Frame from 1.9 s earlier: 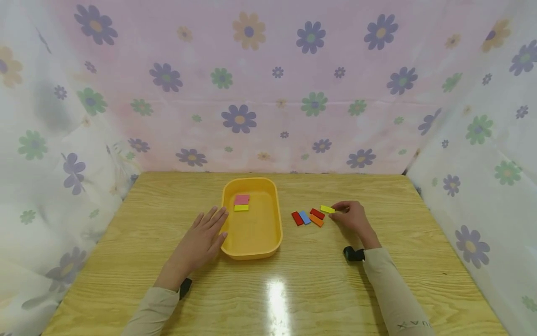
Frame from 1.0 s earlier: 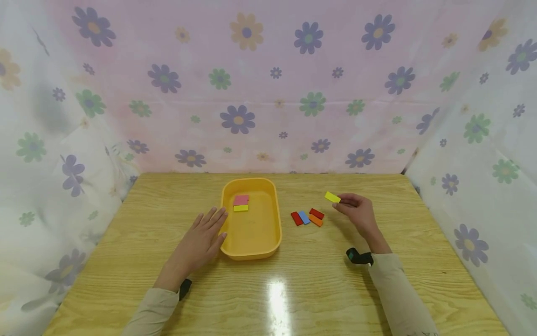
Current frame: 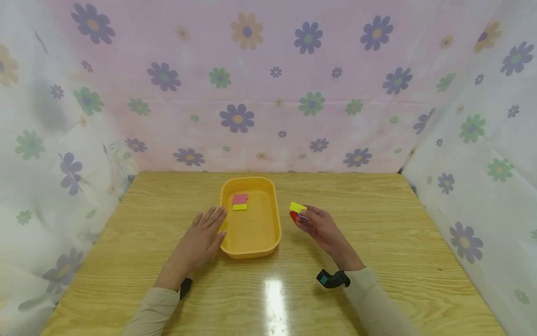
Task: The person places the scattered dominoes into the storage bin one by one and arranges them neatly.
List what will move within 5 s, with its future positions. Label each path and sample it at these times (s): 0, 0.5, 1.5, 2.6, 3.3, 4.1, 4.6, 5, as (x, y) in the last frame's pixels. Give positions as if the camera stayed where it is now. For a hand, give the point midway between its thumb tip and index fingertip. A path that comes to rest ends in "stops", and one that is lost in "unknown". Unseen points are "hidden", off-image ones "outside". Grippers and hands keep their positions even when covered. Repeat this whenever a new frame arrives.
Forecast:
yellow domino: (298, 208) (270, 206) (235, 208) (241, 213) stops
right hand: (294, 209) (268, 206) (233, 208) (240, 214) (241, 214) (247, 188) (303, 184) (327, 196)

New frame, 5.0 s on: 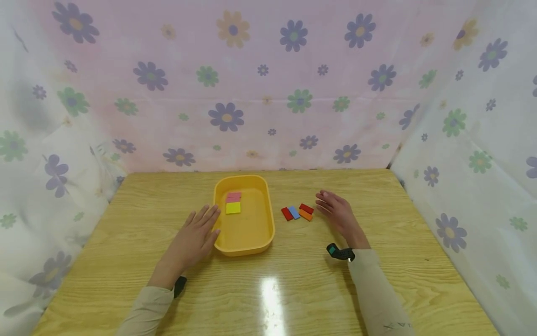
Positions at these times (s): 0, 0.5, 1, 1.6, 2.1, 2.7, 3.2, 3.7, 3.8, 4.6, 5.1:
red domino: (306, 208) (306, 208) (306, 208) (305, 207) (306, 206) (309, 202) (310, 198) (308, 201) (306, 202) (283, 211) (269, 217)
right hand: (317, 193) (311, 201) (306, 206) (305, 209) (304, 210) (307, 206) (308, 203) (306, 207) (304, 207) (281, 212) (269, 218)

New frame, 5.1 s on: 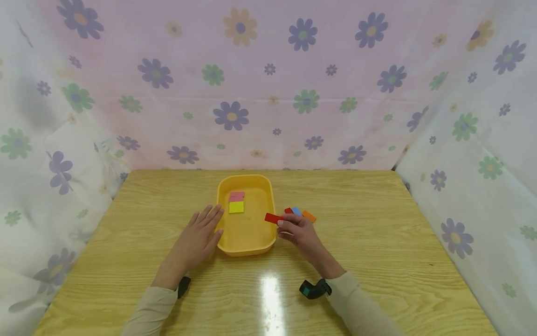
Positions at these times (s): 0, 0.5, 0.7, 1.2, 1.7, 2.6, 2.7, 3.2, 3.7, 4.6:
red domino: (274, 218) (261, 214) (257, 210) (249, 201) (238, 198) (235, 216) stops
right hand: (274, 220) (260, 216) (256, 212) (249, 204) (237, 200) (232, 216) stops

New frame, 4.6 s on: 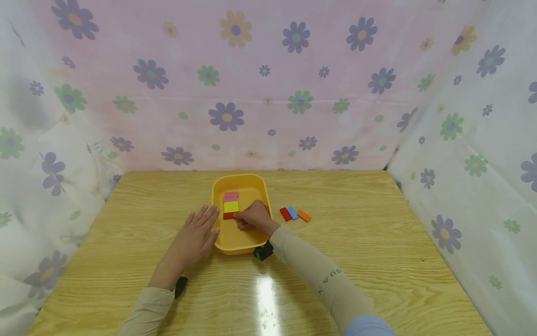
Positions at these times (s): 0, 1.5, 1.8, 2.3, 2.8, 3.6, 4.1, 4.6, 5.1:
orange domino: (304, 216) (304, 216) (305, 216) (305, 216) (308, 208) (308, 204) (303, 207) (293, 212) (276, 209)
right hand: (230, 218) (305, 213) (303, 218) (301, 220) (304, 212) (305, 205) (299, 210) (290, 214) (273, 211)

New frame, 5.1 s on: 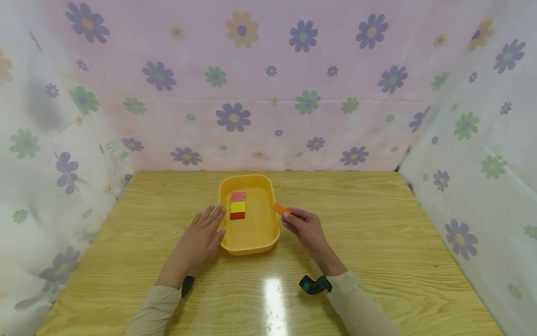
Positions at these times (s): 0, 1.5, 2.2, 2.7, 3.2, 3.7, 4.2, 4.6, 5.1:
orange domino: (282, 210) (239, 224) (236, 221) stops
right hand: (279, 212) (235, 223) (236, 224) (237, 223) (237, 219) (253, 207) (288, 212) (301, 216) (296, 217)

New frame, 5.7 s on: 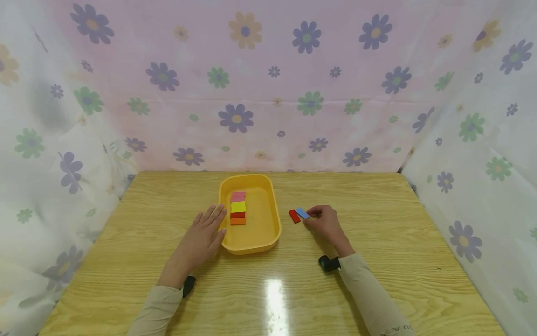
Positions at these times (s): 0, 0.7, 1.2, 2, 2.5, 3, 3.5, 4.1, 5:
blue domino: (303, 214) (306, 209) (300, 210) (281, 219) (255, 210) (243, 207) (237, 222) (238, 228) (238, 226)
right hand: (300, 218) (303, 213) (299, 213) (279, 220) (254, 211) (241, 207) (235, 220) (237, 231) (239, 229)

